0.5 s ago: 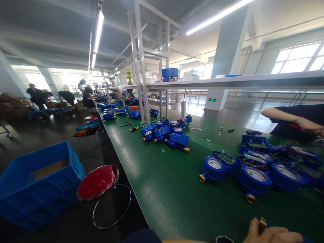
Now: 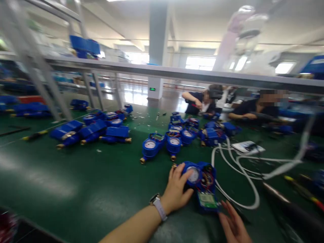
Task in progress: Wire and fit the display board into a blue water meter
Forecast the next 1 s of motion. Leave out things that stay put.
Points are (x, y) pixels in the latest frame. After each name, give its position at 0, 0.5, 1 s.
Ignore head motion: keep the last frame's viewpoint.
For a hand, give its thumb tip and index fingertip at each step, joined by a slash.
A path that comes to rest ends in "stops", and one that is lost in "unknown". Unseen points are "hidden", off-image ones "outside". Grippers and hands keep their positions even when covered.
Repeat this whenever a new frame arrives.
dark gray heat gun: (299, 215) (299, 215) outside
left hand: (190, 191)/(192, 172) (200, 211)/(195, 202) (201, 205)/(197, 196)
right hand: (224, 217)/(227, 205) outside outside

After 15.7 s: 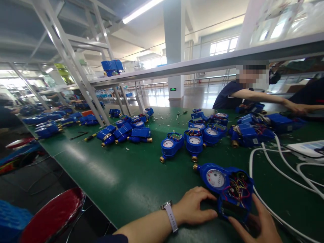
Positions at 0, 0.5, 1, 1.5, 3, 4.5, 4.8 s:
blue water meter with display board: (229, 188) (227, 187) (225, 186) (225, 186) (233, 217) (228, 220) (229, 220)
thin screwdriver with dark handle: hidden outside (289, 232) outside outside outside outside
left hand: (218, 217)/(218, 200) (222, 213)/(221, 206) (225, 213)/(220, 212) (223, 209)/(223, 207) (223, 209)/outside (236, 241)/outside (233, 238)/outside

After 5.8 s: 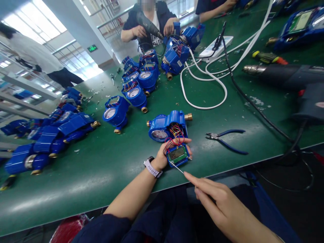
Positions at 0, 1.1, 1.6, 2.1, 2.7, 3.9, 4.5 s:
right hand: (198, 189)/(183, 173) (195, 187)/(181, 173) (194, 188)/(179, 171) (190, 187)/(178, 173) (193, 188)/(181, 171) unknown

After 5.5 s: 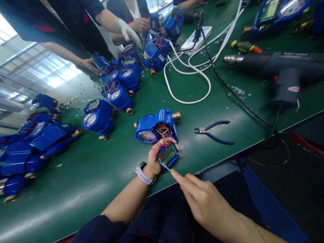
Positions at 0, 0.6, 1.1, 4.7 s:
thin screwdriver with dark handle: (173, 172) (171, 171) (172, 171) (195, 103)
right hand: (183, 186)/(168, 171) (183, 185)/(168, 170) (187, 186)/(170, 170) outside/(310, 21)

